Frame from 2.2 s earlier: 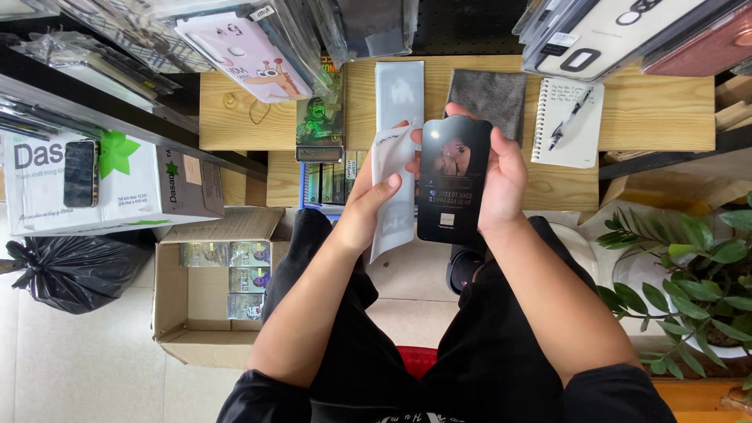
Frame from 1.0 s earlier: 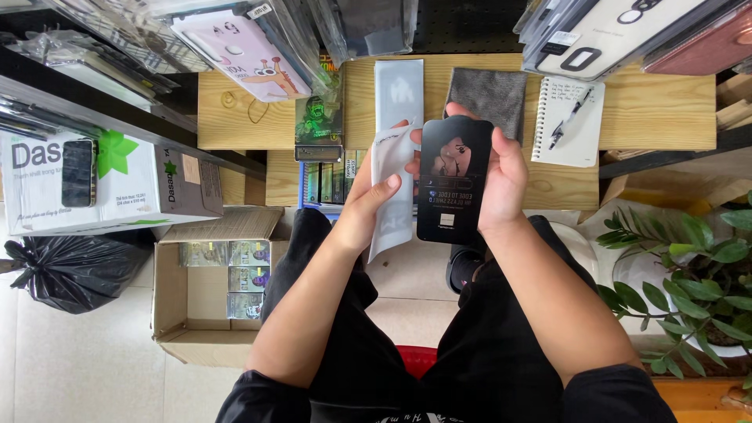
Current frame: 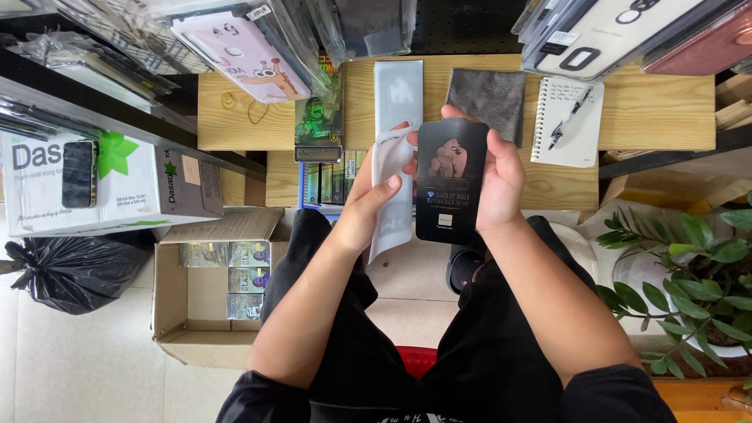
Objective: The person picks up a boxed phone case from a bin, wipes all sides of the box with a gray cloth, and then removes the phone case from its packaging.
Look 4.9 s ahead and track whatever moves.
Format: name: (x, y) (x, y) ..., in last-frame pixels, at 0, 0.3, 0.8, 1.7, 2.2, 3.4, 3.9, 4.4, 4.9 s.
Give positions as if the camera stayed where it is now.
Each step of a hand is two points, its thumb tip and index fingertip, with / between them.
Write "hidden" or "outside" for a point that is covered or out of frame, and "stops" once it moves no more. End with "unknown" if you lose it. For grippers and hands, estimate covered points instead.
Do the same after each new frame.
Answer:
black glass screen protector with gorilla print: (450, 181) (449, 180) (449, 181) (448, 180) (443, 178) (413, 182) (398, 178) (387, 175) (371, 166)
white paper sleeve: (392, 192) (394, 192) (393, 193) (394, 193) (399, 195) (394, 205) (384, 201) (376, 198) (363, 194)
left hand: (397, 173)/(404, 122) (397, 173)/(406, 123) (397, 175)/(403, 126) (400, 174)/(405, 125) (414, 171)/(407, 129) (403, 166)/(427, 148) (373, 147)/(410, 143) (376, 147)/(396, 148) (346, 137)/(388, 140)
right hand: (491, 139)/(439, 109) (490, 139)/(438, 109) (489, 142)/(438, 111) (487, 137)/(436, 107) (468, 140)/(433, 111) (412, 181)/(401, 137) (389, 206)/(377, 162) (379, 234)/(364, 197) (375, 262)/(361, 230)

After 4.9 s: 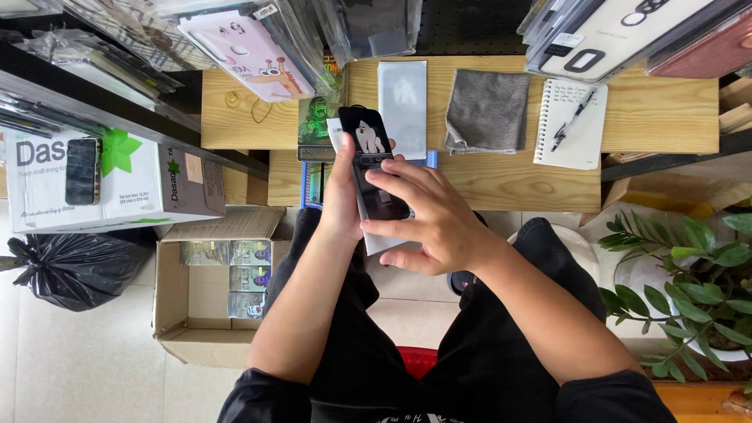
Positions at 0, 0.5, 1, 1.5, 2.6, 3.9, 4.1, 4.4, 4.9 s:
black glass screen protector with gorilla print: (375, 166) (353, 158) (396, 178) (369, 162) (398, 186) (399, 188) (385, 178) (354, 160) (351, 156)
white paper sleeve: (367, 194) (367, 227) (393, 249) (372, 240) (389, 254) (395, 260) (394, 253) (376, 234) (375, 226)
left hand: (350, 137)/(391, 140) (309, 131)/(381, 127) (364, 145)/(425, 146) (325, 134)/(391, 132) (366, 149)/(419, 156) (367, 157)/(427, 153) (350, 144)/(409, 148) (311, 135)/(372, 122) (306, 129)/(360, 121)
right hand: (378, 262)/(365, 230) (389, 249)/(379, 223) (422, 188)/(430, 124) (372, 254)/(348, 201) (410, 207)/(391, 151) (439, 192)/(438, 121) (422, 212)/(413, 136) (410, 234)/(382, 175) (435, 183)/(406, 155)

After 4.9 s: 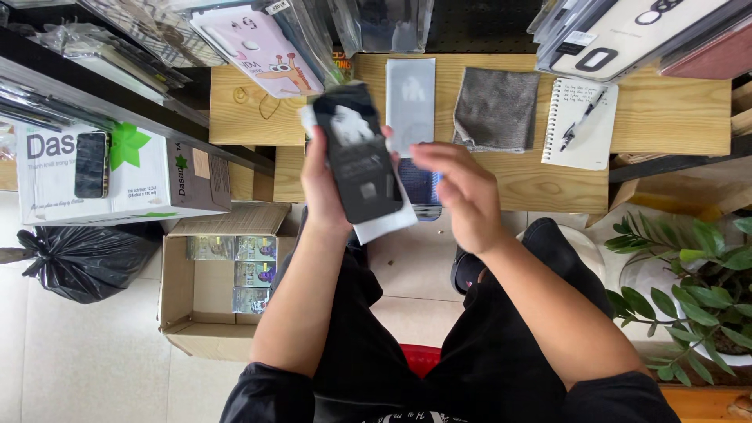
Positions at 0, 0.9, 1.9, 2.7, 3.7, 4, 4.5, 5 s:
black glass screen protector with gorilla print: (358, 153) (410, 183) (436, 156) (530, 132) (496, 145) (494, 142) (475, 146) (478, 146)
white paper sleeve: (382, 223) (387, 199) (361, 161) (414, 225) (431, 248) (432, 265) (441, 238) (438, 232)
left hand: (315, 126)/(369, 118) (368, 153)/(381, 149) (332, 127)/(357, 119) (428, 184)/(430, 185) (450, 205)/(450, 208) (456, 201)/(456, 209) (444, 190)/(448, 188) (426, 175)/(426, 177)
right hand: (443, 181)/(414, 153) (449, 139)/(412, 148) (496, 116)/(445, 113) (593, 102)/(541, 83) (552, 114)/(478, 100) (553, 112)/(486, 89) (522, 124)/(462, 105) (530, 128)/(507, 71)

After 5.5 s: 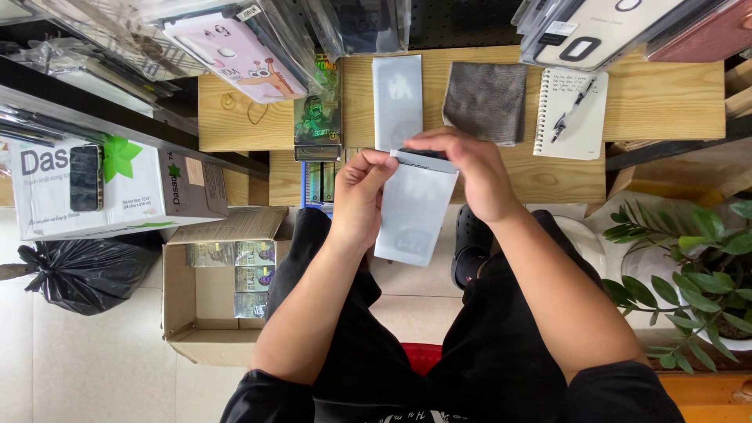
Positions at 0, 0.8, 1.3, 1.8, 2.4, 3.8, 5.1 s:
white paper sleeve: (416, 208) (403, 182) (398, 163) (391, 174) (411, 170) (317, 119) (311, 109)
left hand: (393, 159)/(391, 162) (401, 163)/(393, 155) (388, 168)/(376, 155) (389, 164)/(378, 166) (385, 178)/(376, 153) (309, 116)/(284, 90) (400, 156)/(395, 131)
right hand: (451, 143)/(410, 142) (417, 164)/(422, 117) (433, 151)/(437, 151) (432, 155)/(433, 162) (444, 169)/(442, 154) (405, 174)/(409, 169) (404, 158)/(410, 138)

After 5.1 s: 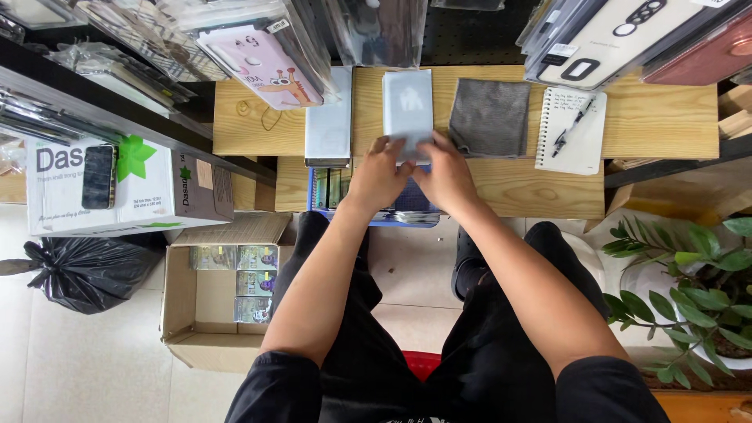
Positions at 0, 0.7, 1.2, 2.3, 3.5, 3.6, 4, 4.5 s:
white paper sleeve: (408, 115) (413, 118) (430, 120) (381, 166) (396, 173) (391, 172) (437, 216) (446, 231)
black glass screen protector with gorilla print: hidden hidden hidden hidden (394, 100) (387, 96) (459, 147) (475, 160)
left hand: (408, 164)/(404, 140) (427, 164)/(412, 143) (378, 130)/(398, 124) (337, 127)/(414, 122) (368, 138)/(439, 151) (354, 132)/(427, 141) (405, 155)/(481, 188) (419, 176)/(491, 197)
right hand: (412, 166)/(418, 148) (423, 147)/(431, 128) (439, 146)/(440, 130) (394, 219)/(390, 226) (402, 215)/(394, 210) (407, 220)/(396, 217) (494, 179)/(443, 106) (520, 192)/(449, 118)

